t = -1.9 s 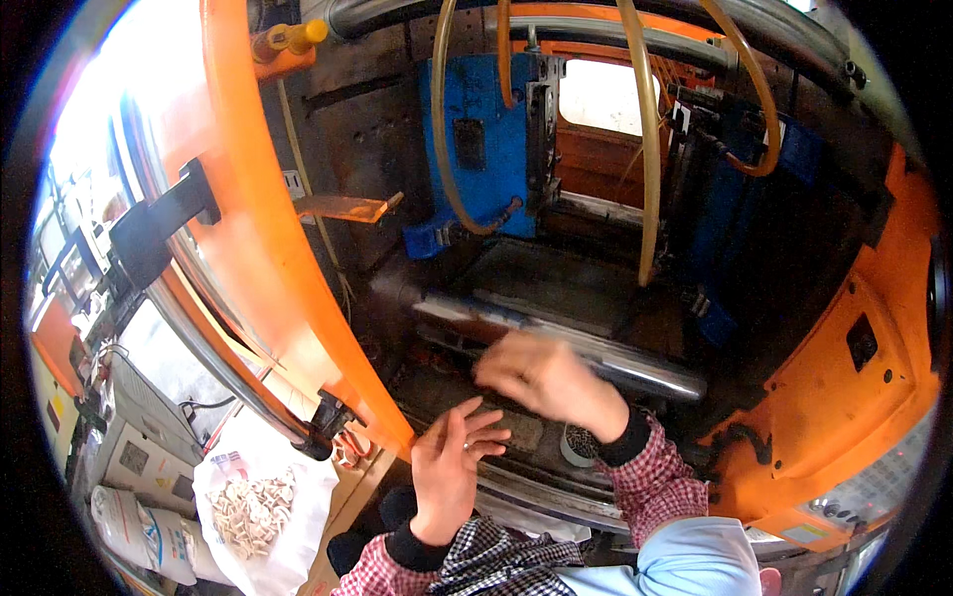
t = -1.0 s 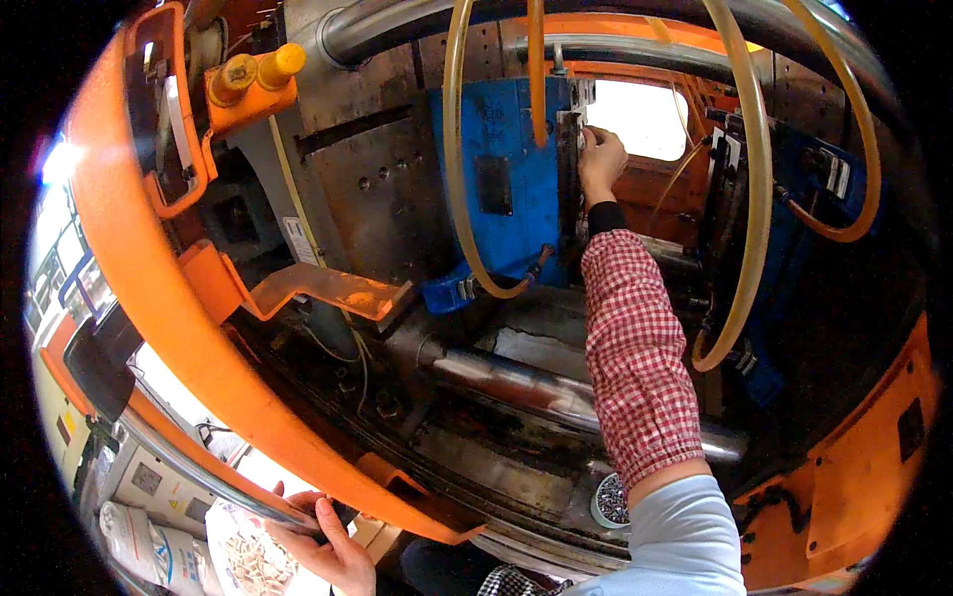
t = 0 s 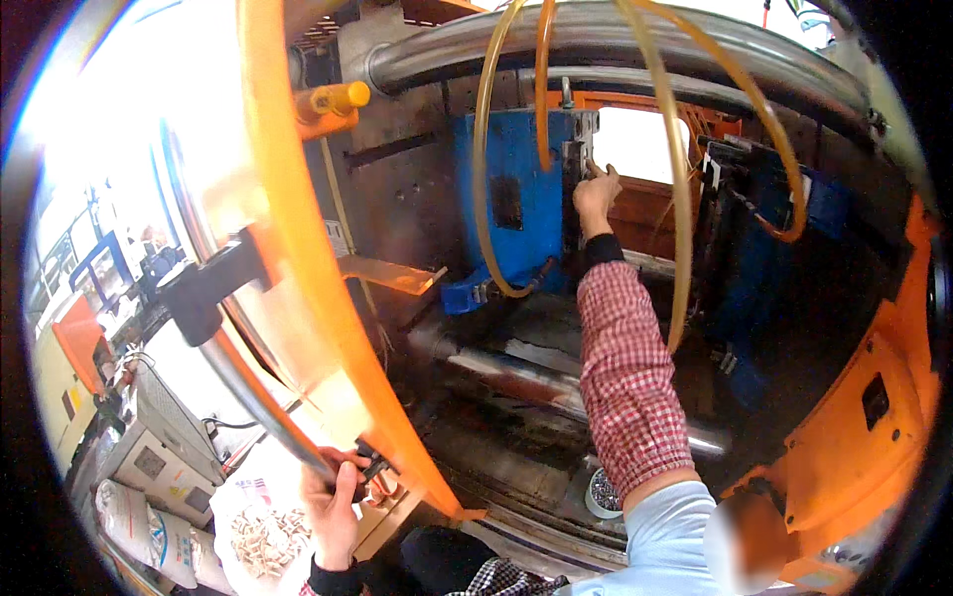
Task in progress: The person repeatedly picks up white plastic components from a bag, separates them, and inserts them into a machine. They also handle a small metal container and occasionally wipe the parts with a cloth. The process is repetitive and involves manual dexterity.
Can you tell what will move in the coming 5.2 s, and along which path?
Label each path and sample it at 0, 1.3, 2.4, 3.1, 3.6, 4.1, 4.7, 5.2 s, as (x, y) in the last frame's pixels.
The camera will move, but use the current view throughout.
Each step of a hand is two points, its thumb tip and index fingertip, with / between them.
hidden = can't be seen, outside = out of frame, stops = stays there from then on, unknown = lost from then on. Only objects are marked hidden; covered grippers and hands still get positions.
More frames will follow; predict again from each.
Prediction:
orange sliding machine door with windows: (276, 276) (505, 438) (497, 446) stops
white plastic runner with disc parts: hidden hidden (363, 519) outside outside outside stops
left hand: (347, 460)/(343, 453) outside outside/(381, 595) outside outside stops
right hand: (584, 182)/(584, 162) outside (388, 522)/(388, 527) outside outside outside outside outside

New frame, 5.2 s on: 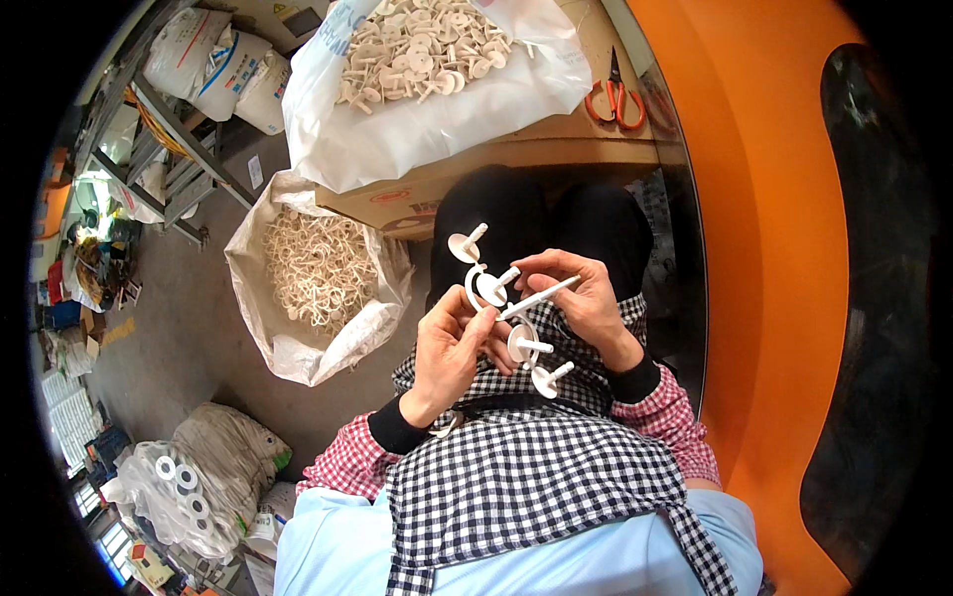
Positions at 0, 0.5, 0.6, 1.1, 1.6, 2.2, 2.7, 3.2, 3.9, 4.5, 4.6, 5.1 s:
white plastic runner with disc parts: (502, 314) (482, 288) (481, 284) (485, 265) (418, 262) (362, 230) (384, 234) (385, 236) (379, 233) (356, 212) (365, 213) (405, 225)
left hand: (488, 307)/(493, 313) (459, 284)/(469, 279) (458, 276)/(470, 276) (486, 275)/(503, 276) (418, 270)/(424, 268) (376, 240)/(390, 237) (395, 245)/(412, 242) (397, 250)/(416, 249) (404, 257)/(411, 249) (374, 226)/(378, 219) (388, 232)/(389, 223) (401, 244)/(420, 244)
right hand: (531, 281)/(519, 268) (539, 340)/(530, 323) (543, 316)/(536, 300) (539, 303)/(543, 265) (493, 241)/(507, 285) (461, 236)/(453, 181) (454, 258)/(457, 205) (476, 261)/(483, 245) (476, 230)/(488, 232) (397, 148)/(383, 143) (404, 223)/(383, 196) (443, 268)/(427, 249)

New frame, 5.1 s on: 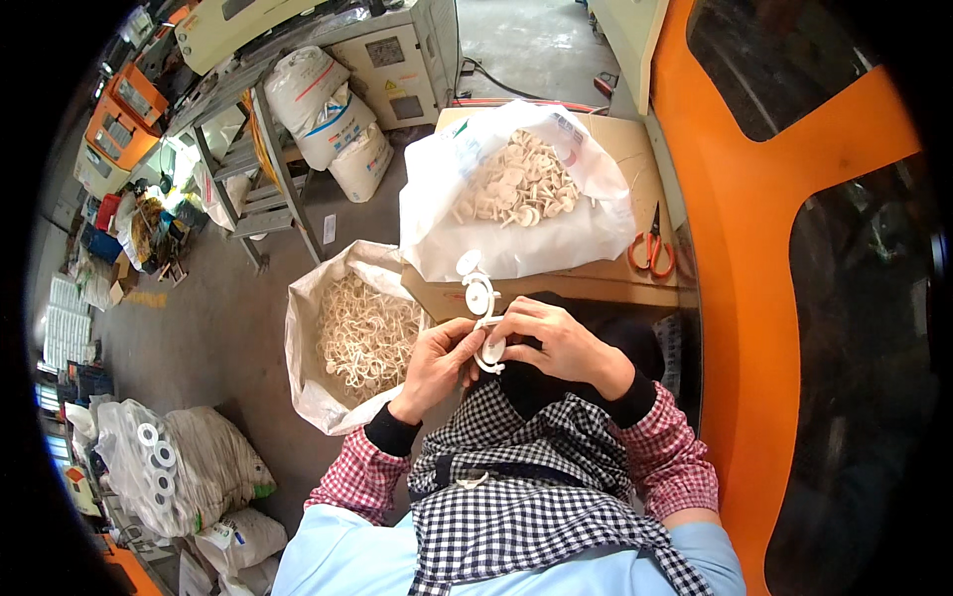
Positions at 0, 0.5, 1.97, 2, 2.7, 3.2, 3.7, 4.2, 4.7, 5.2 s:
orange sliding machine door with windows: (792, 291) (792, 291) (792, 291) (792, 291) (792, 291) (792, 291) (792, 291) (792, 291) (792, 291) (919, 427)
white plastic runner with disc parts: (485, 319) (473, 307) (466, 335) (469, 344) (440, 315) (471, 317) (462, 336) (414, 292) hidden hidden
left hand: (478, 332)/(490, 336) (474, 318)/(485, 325) (463, 342)/(465, 338) (464, 344)/(465, 340) (433, 320)/(441, 319) (463, 331)/(465, 328) (465, 348)/(467, 357) (389, 331)/(392, 327) (333, 317)/(330, 316) (702, 387)/(720, 385)
right hand: (507, 355)/(499, 339) (507, 339)/(495, 340) (509, 317)/(502, 337) (509, 318)/(502, 338) (515, 236)/(510, 262) (478, 333)/(477, 315) (487, 358)/(499, 355) (418, 276)/(419, 292) (539, 286)/(543, 250) unknown

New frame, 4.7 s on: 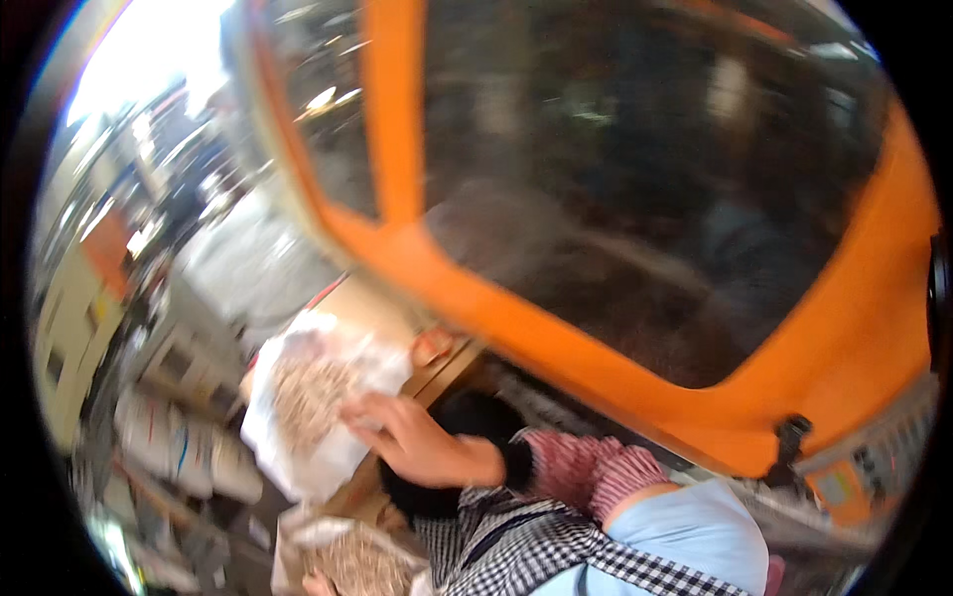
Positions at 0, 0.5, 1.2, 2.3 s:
orange sliding machine door with windows: (596, 209) (672, 179) (501, 55) (481, 171)
left hand: (305, 563)/(303, 565) (504, 384)/(511, 371) (551, 265)/(554, 274) (502, 435)/(497, 409)
right hand: (361, 429)/(344, 408) (823, 467)/(862, 439) (677, 181)/(675, 178) (516, 428)/(507, 420)

